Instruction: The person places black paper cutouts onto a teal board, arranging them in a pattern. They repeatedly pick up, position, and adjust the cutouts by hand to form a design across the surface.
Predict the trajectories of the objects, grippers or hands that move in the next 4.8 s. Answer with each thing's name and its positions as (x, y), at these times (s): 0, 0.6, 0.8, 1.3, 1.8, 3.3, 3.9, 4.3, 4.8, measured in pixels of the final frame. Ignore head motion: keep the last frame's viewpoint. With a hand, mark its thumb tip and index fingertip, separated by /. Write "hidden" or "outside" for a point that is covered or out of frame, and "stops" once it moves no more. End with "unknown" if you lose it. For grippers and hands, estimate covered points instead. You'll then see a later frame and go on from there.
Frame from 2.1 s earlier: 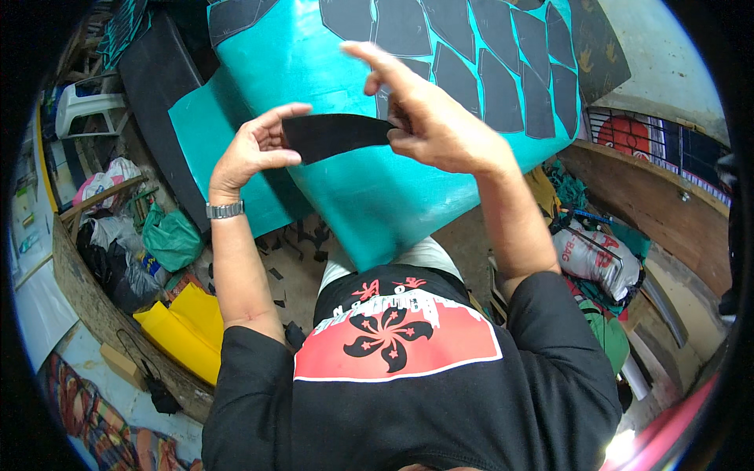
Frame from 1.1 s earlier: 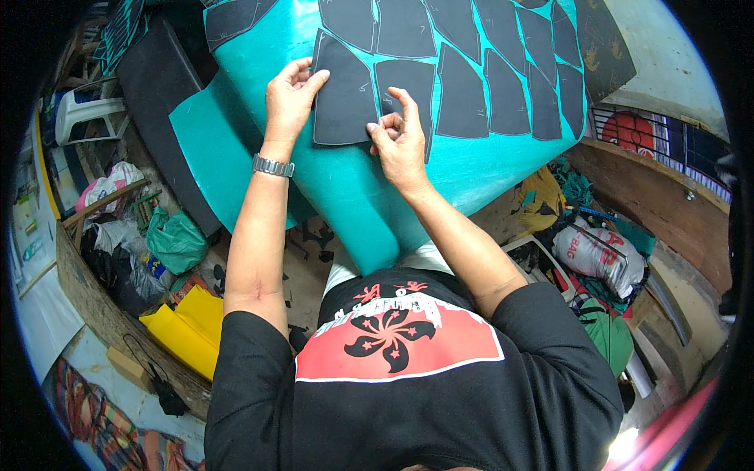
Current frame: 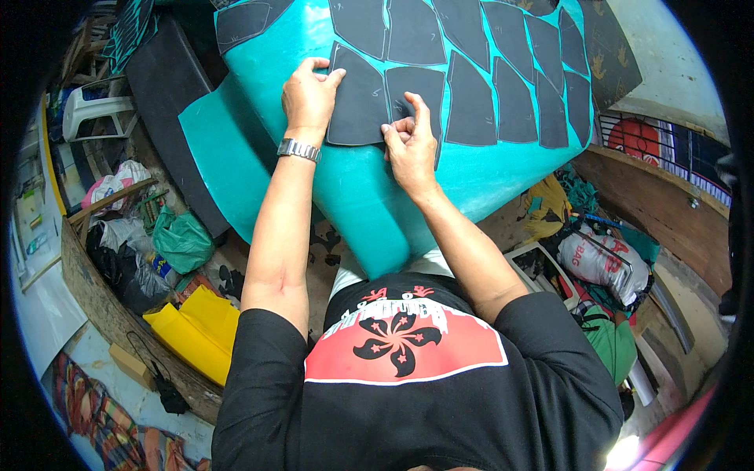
black four-sided cutout: (356, 99) (360, 92) (486, 65) stops
left hand: (344, 74)/(325, 63) (379, 140)/(382, 98) (389, 157)/(382, 103) (403, 208)/(379, 148) (392, 187)/(369, 138) (454, 163)/(458, 153) (244, 260)/(240, 247) (246, 194)/(245, 176) outside
right hand: (386, 128)/(408, 95) (391, 127)/(414, 93) (421, 90)/(455, 58) (305, 73)/(305, 31) (544, 76)/(576, 67) (462, 168)/(487, 120) (336, 243)/(345, 240) (321, 219)/(321, 249) (404, 199)/(383, 157)

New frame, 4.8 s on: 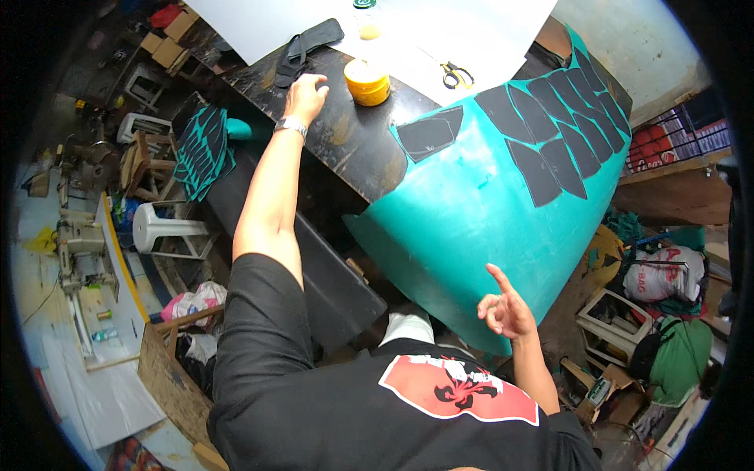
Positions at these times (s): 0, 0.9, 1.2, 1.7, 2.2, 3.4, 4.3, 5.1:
stack of black cutouts: (318, 35) (326, 34) (329, 33) (296, 25) (345, 93) (559, 136) (557, 131) (570, 141)
left hand: (326, 89)/(324, 79) (326, 46)/(312, 35) (323, 40)/(325, 30) (297, 27)/(288, 34) (331, 117)/(331, 103) (450, 233)/(457, 214) (559, 159)/(561, 137) (566, 161)/(565, 148)
right hand: (514, 293)/(486, 267) (529, 250)/(518, 247) (510, 246)/(508, 244) (500, 236)/(507, 232) (402, 121)/(449, 84) (550, 149)/(566, 117) (568, 143)/(572, 114) (603, 135)/(626, 110)

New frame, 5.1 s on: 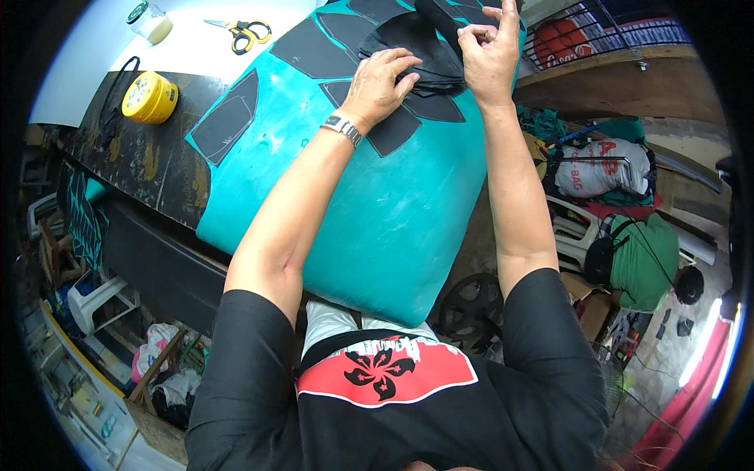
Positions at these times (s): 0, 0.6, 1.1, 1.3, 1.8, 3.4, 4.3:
stack of black cutouts: (418, 53) (403, 58) stops
black four-sided cutout: (441, 21) (431, 176) (319, 128) (308, 127) (298, 98) (297, 105) (287, 100)
left hand: (420, 81)/(417, 63) (400, 89)/(424, 87) (315, 140)/(296, 108) (298, 120)/(290, 101) (273, 78)/(250, 53) (272, 89)/(254, 67) (268, 96)/(263, 75)
right hand: (466, 31)/outside (471, 139)/(453, 55) (344, 147)/(391, 98) (338, 140)/(380, 93) (317, 116)/(361, 70) (326, 124)/(363, 69) (321, 132)/(307, 91)

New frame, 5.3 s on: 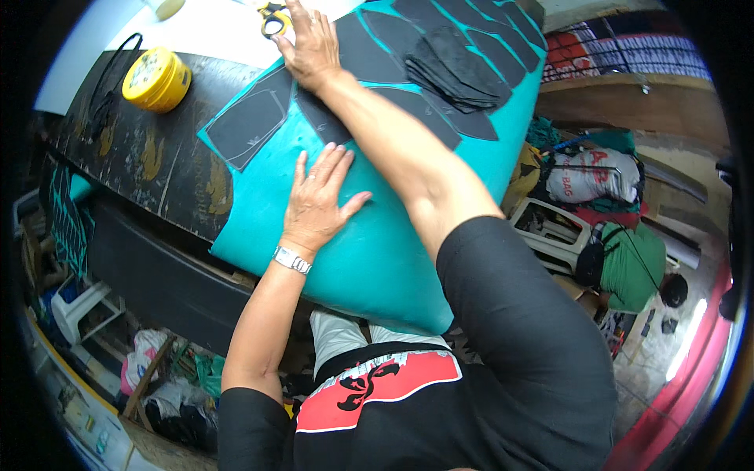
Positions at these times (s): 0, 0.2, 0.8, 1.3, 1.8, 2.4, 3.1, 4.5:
black pointed cutout: hidden hidden hidden (487, 45) (533, 115) (388, 187) (327, 189) (383, 171)
left hand: (367, 196)/(350, 154) (365, 193)/(351, 149) (449, 102)/(458, 90) (455, 90)/(453, 70) (463, 94)/(450, 84) (362, 176)/(351, 160) (290, 163)/(285, 152) (348, 156)/(330, 128)
right hand: (280, 40)/(290, 1) (399, 63)/(421, 22) (457, 76)/(461, 38) (499, 60)/(535, 38) (557, 132)/(605, 102) (413, 199)/(453, 152) (351, 198)/(387, 136) (406, 176)/(440, 136)

